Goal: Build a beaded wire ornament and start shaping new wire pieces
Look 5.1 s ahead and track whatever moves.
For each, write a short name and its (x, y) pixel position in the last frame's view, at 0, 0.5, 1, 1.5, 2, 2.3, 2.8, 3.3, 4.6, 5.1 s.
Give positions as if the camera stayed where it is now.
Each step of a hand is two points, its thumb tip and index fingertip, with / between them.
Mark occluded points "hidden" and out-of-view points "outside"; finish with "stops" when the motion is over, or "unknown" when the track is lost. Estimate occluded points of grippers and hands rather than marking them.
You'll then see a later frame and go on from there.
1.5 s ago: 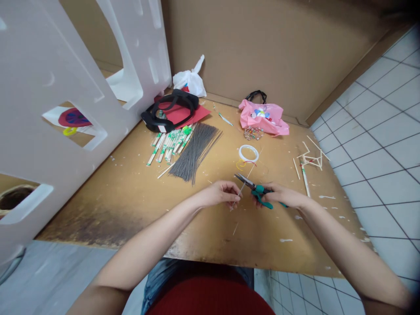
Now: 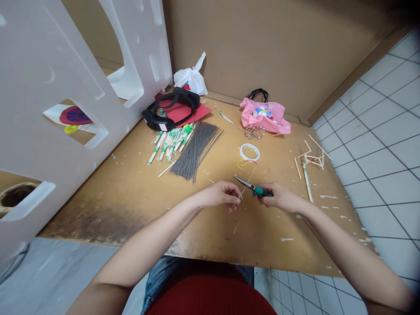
teal-handled pliers: (257, 190) (256, 193) (249, 204) (247, 206) (263, 207) (273, 207) (272, 200) (270, 195) (267, 190) (266, 191)
thin metal wire: (246, 185) (244, 191) (236, 178) (239, 183) (232, 179) (234, 178) (232, 177) (232, 177) (233, 176) (240, 189)
left hand: (244, 203)/(241, 200) (243, 209)/(238, 206) (240, 185)/(236, 182) (242, 189)/(238, 188) (234, 184)/(229, 185) (233, 184)/(234, 184) (237, 183)/(232, 180) (232, 183)/(231, 184) (233, 183)/(233, 184) (243, 199)/(246, 194)
right hand: (263, 201)/(259, 201) (262, 199)/(259, 198) (257, 211)/(257, 211) (256, 214)/(257, 214) unknown

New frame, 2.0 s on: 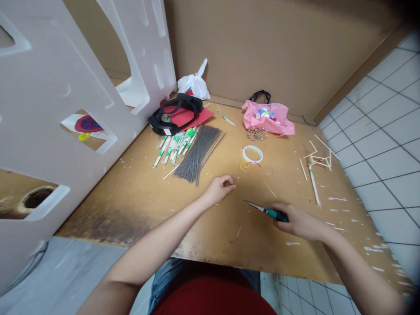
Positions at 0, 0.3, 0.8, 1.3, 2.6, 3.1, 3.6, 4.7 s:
teal-handled pliers: (266, 209) (276, 210) (275, 202) (273, 197) (270, 193) (268, 193) (261, 195) (258, 194)
thin metal wire: (234, 181) (237, 181) (234, 180) (235, 180) (235, 178) (242, 191) (245, 195) (244, 197)
left hand: (236, 186)/(232, 188) (236, 186)/(237, 186) (240, 185)/(235, 183) (235, 185)/(234, 187) (235, 185)/(235, 186) (245, 201)/(248, 196) (247, 208)/(251, 203) (246, 210)/(250, 207)

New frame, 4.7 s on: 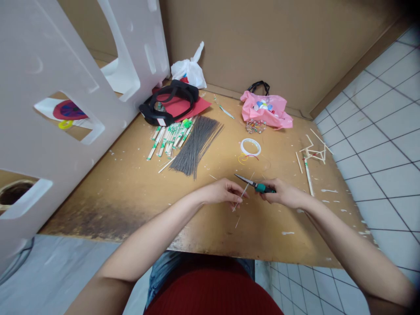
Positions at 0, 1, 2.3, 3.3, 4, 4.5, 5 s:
teal-handled pliers: (259, 186) (269, 175) (274, 181) stops
thin metal wire: (244, 190) (239, 189) (236, 177) (233, 176) hidden hidden hidden
left hand: (246, 203)/(249, 199) (244, 195)/(245, 191) (244, 182)/(238, 180) (238, 179)/(236, 172) (194, 145)/(194, 146) (195, 151)/(191, 148) (193, 151)/(190, 155)
right hand: (264, 197)/(262, 199) (269, 182)/(266, 176) (237, 188)/(236, 190) (249, 180)/(249, 184) (255, 180)/(257, 182) stops

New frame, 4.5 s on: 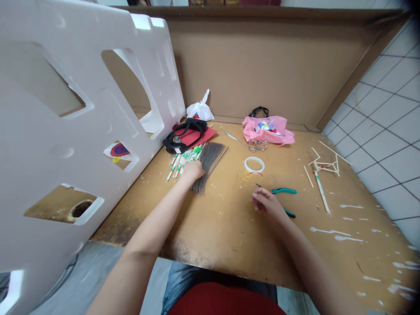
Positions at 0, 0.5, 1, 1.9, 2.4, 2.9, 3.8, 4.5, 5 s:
long thin metal wire: hidden hidden (204, 167) (201, 152) (236, 163) (236, 158) (247, 160) (237, 157) (238, 155)
left hand: (202, 172)/(199, 169) (201, 172)/(199, 175) (201, 172)/(200, 174) (201, 162)/(201, 162) (240, 172)/(235, 172) (243, 175)/(237, 175) (237, 187)/(239, 188) (242, 193)/(243, 190) (241, 194)/(241, 193)
right hand: (253, 194)/(255, 197) (252, 194)/(255, 198) (252, 194)/(254, 198) (247, 199)/(248, 200) (242, 206)/(242, 210) (240, 209)/(239, 210) (243, 202)/(243, 203) (242, 204)/(241, 206) (240, 204)/(239, 205)

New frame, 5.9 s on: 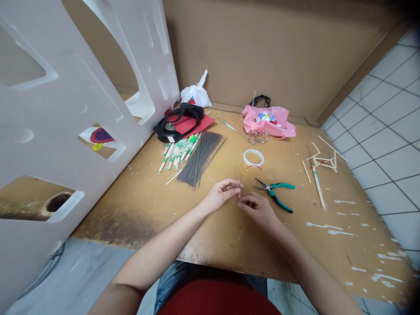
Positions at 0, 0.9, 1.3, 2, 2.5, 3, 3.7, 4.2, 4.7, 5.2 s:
teal-handled pliers: (274, 192) (273, 190) (283, 184) (270, 198) (288, 190) (277, 193) (261, 196) stops
long thin metal wire: (245, 149) (242, 154) (243, 154) (243, 167) (244, 168) (249, 171) (252, 174) stops
short wire piece: (239, 190) (234, 191) (235, 191) (232, 199) (234, 199) (237, 202) (238, 205) stops
left hand: (242, 191)/(241, 187) (233, 193)/(237, 188) (234, 192)/(238, 188) (235, 193)/(239, 189) (237, 193)/(241, 189) (241, 197)/(244, 194) (243, 202)/(246, 198) stops
right hand: (240, 203)/(239, 205) (283, 205)/(275, 183) (287, 196)/(280, 186) (282, 213)/(264, 205) (292, 201)/(282, 197) unknown

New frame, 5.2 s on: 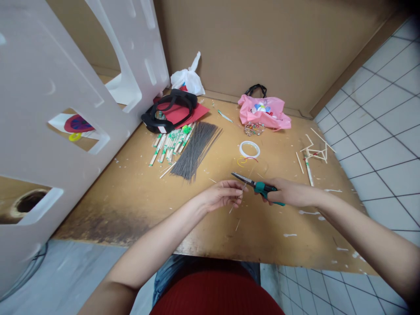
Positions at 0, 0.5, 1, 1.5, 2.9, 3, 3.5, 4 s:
teal-handled pliers: (259, 187) (258, 186) (256, 187) (255, 187) (266, 193) (264, 195) (257, 198) (258, 191)
long thin metal wire: (252, 167) (252, 168) (252, 167) (254, 162) (274, 145) (273, 146) (242, 141) (197, 146)
left hand: (242, 193)/(245, 190) (242, 193)/(245, 189) (242, 194)/(244, 190) (242, 195)/(243, 192) (252, 170)/(250, 172) (260, 177)/(257, 179) (236, 167)/(235, 168) (197, 156)/(196, 157)
right hand: (269, 198)/(264, 200) (268, 197)/(266, 196) (263, 196)/(261, 196) (260, 196)/(259, 196) (273, 201)/(271, 198) (270, 202)/(270, 200) (263, 204)/(263, 199) (258, 196)/(260, 184)

